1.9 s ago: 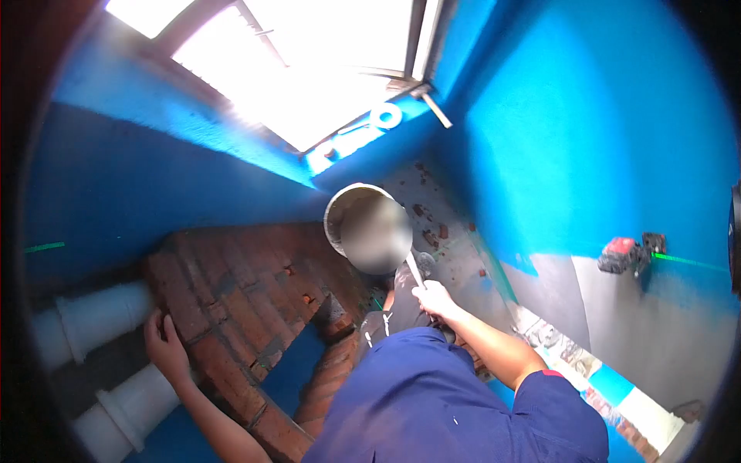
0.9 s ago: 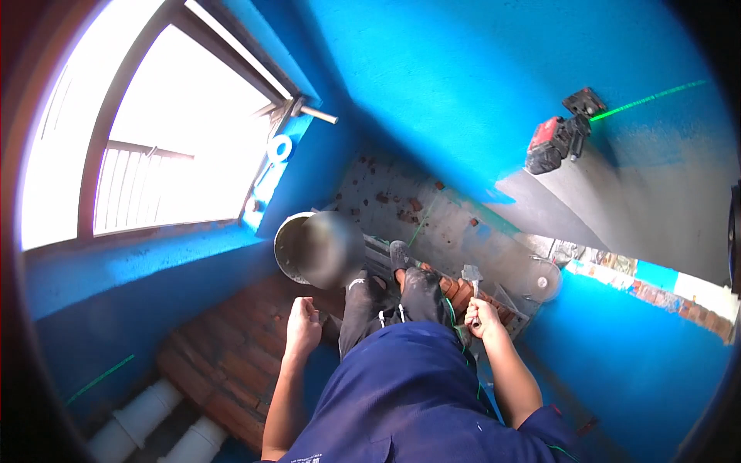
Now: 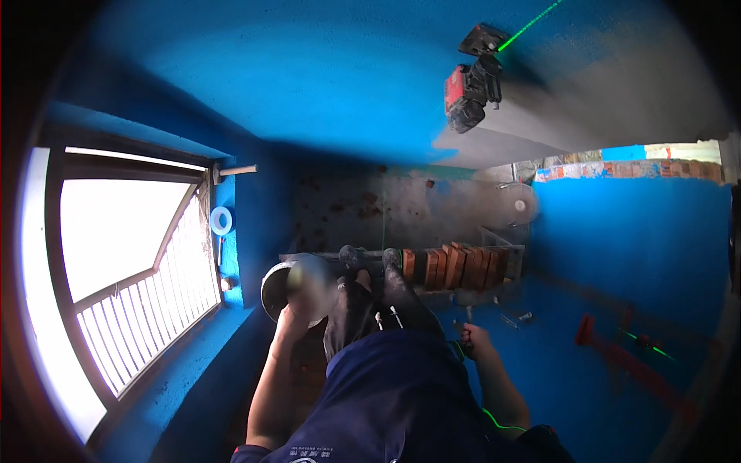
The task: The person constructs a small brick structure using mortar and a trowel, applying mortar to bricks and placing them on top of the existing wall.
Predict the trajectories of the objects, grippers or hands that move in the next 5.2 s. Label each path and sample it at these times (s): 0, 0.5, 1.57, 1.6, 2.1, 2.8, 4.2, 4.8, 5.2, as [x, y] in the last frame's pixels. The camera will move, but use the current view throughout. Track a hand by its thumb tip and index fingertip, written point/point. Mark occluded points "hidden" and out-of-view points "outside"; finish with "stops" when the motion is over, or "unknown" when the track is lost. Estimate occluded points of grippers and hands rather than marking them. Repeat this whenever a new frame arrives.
mortar-coated brick trowel: [469, 310] [473, 311] [478, 306] [479, 303] [479, 257] [466, 249] [486, 245] [473, 255] [448, 225]
left hand: [312, 309]/[307, 305] [307, 302]/[302, 297] [304, 307]/[300, 310] [304, 309]/[301, 314] [322, 346]/[323, 347] [352, 368]/[349, 366] [357, 355]/[363, 355] [348, 346]/[350, 347] [344, 353]/[347, 353]
right hand: [465, 322]/[465, 327] [466, 322]/[468, 328] [470, 318]/[471, 326] [472, 315]/[472, 323] [480, 272]/[484, 277] [467, 261]/[472, 265] [487, 254]/[493, 259] [474, 266]/[478, 273] [458, 247]/[463, 253]

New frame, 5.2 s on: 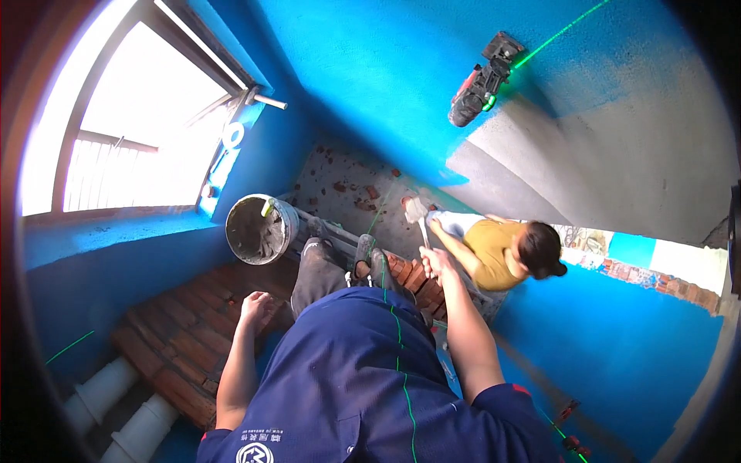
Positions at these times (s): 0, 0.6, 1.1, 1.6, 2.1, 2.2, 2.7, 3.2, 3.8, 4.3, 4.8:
mortar-coated brick trowel: [421, 225] [264, 236] [245, 284] [247, 297] [247, 306] [248, 304] [244, 299] [242, 315] [237, 299] [227, 301] [241, 309]
left hand: [268, 293]/[271, 296] [291, 247]/[320, 248] [254, 272]/[266, 276] [255, 286]/[264, 291] [256, 295]/[267, 299] [257, 295]/[267, 299] [254, 292]/[266, 295] [252, 307]/[265, 306] [249, 290]/[264, 294] [241, 283]/[269, 288] [266, 294]/[287, 285]
right hand: [421, 249]/[423, 258] [303, 273]/[308, 275] [375, 243]/[376, 253] [422, 191]/[420, 193] [401, 192]/[397, 193] [409, 194]/[408, 186] [445, 171]/[451, 155] [417, 215]/[415, 213] [329, 259]/[328, 260] [287, 314]/[292, 312] [298, 325]/[299, 317]

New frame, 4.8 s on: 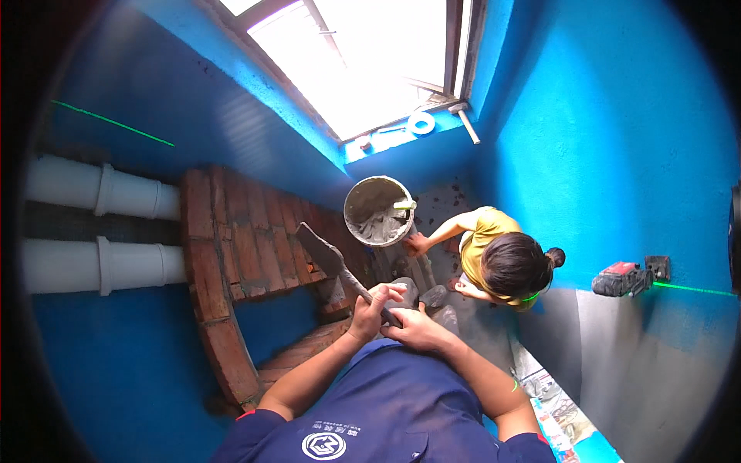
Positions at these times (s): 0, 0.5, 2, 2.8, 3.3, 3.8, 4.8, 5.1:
mortar-coated brick trowel: [345, 275] [392, 287] hidden [469, 296] [473, 283] [466, 271] [393, 240] [385, 219]
small red brick piece: [411, 245] [411, 245] [411, 245] [291, 215] [180, 161] [187, 165] [235, 181] [285, 220]
left hand: [382, 287]/[400, 293] [388, 323]/[382, 316] [401, 267]/[406, 255] [293, 236]/[296, 202] [177, 159]/[173, 158] [188, 162]/[178, 162] [210, 194]/[223, 181] [269, 231]/[293, 223]
right hand: [384, 331]/[384, 322] [413, 328]/[422, 331] [443, 327]/[442, 336] [462, 321]/[466, 329] [460, 307]/[465, 314] [458, 296]/[461, 303] [412, 258]/[421, 268] [397, 223]/[401, 225]

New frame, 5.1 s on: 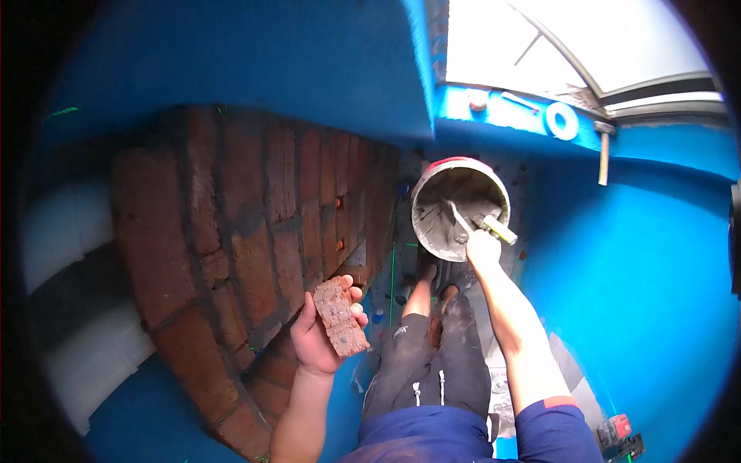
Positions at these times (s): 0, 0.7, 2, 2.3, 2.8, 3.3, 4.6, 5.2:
mortar-coated brick trowel: [461, 222] [463, 236] [511, 347] [474, 365] [507, 382] [491, 383] [612, 394] [567, 353]
small red brick piece: [340, 316] [367, 305] [409, 303] [419, 357] [405, 337] [400, 313] [467, 393] [441, 398]
left hand: [302, 292]/[346, 277] [345, 287]/[356, 271] [354, 299]/[407, 298] [373, 352]/[428, 362] [334, 363]/[380, 333] [362, 331]/[387, 310] outside/[408, 439] [420, 461]/[476, 392]
right hand: [473, 237]/[476, 241] [490, 250]/[498, 258] [539, 399]/[547, 397] [507, 406]/[515, 402] [516, 431]/[524, 426] [517, 426]/[525, 419] [506, 444]/[508, 421] [532, 406]/[489, 389]

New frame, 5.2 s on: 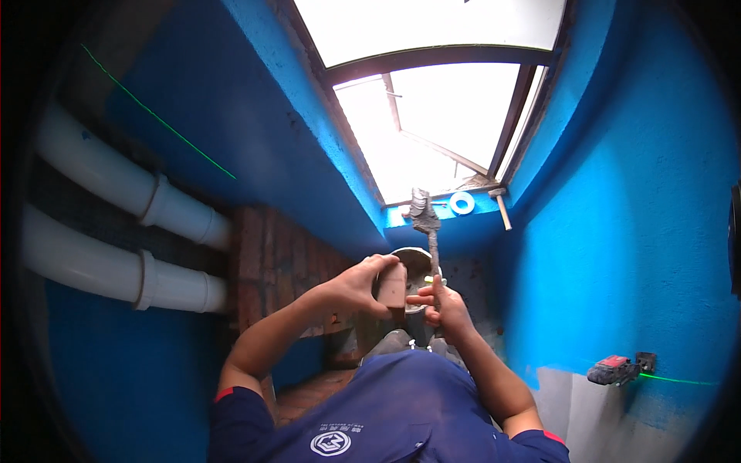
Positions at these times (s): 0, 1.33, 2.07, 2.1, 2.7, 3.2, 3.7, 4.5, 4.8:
mortar-coated brick trowel: [432, 237] [410, 274] [403, 292] [402, 294] [412, 226] [421, 219] [454, 215] [430, 223] [425, 226]
small red brick piece: [391, 287] [355, 268] [361, 274] [360, 275] [377, 287] [389, 297] [401, 285] [342, 258] [324, 248]
left hand: [389, 315]/[398, 261] [354, 291]/[348, 241] [367, 299]/[348, 248] [367, 299]/[348, 249] [350, 290]/[383, 270] [355, 295]/[376, 274] [376, 302]/[375, 269] [319, 268]/[332, 244] [301, 254]/[323, 241]
right hand: [441, 276]/[423, 293] [461, 321]/[464, 311] [462, 326]/[466, 317] [463, 329]/[466, 319] [416, 293]/[415, 281] [410, 310]/[414, 284] [423, 298]/[431, 277] [420, 294]/[422, 285] [421, 289]/[422, 287]

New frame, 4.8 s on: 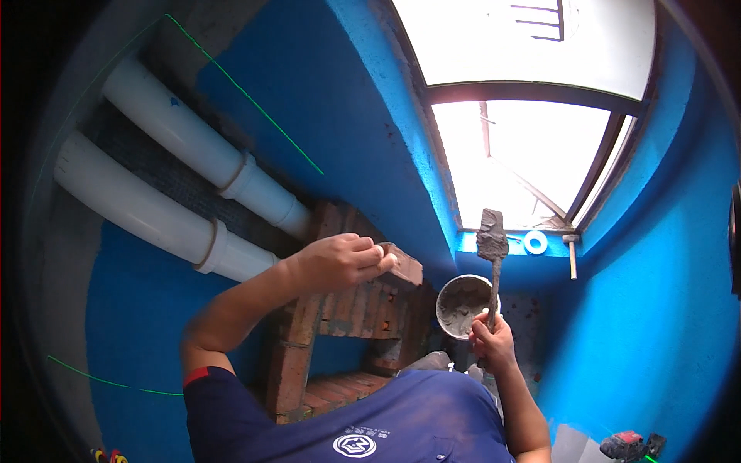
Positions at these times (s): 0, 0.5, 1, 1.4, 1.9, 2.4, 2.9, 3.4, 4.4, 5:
mortar-coated brick trowel: [496, 263] [522, 319] [525, 348] [519, 343] [513, 348] [509, 350] [506, 345] [503, 337] [497, 337] [495, 336]
small red brick piece: [397, 265] [328, 195] [323, 188] [324, 193] [328, 195] [331, 196] stops
left hand: [373, 265]/[398, 259] [306, 199]/[320, 192] [305, 194]/[317, 191] [309, 199]/[318, 196] [310, 201]/[321, 199] [316, 202]/[323, 199] [315, 201]/[324, 195] [323, 197]/[311, 199] [333, 199]/[320, 203] [333, 199]/[320, 192]
right hand: [476, 322]/[478, 321] [499, 356]/[500, 361] [509, 373]/[502, 383] [507, 370]/[496, 378] [503, 372]/[491, 380] [499, 373]/[488, 381] [496, 369]/[485, 378] [493, 364]/[483, 372] [488, 362]/[479, 373] [487, 362]/[479, 373]

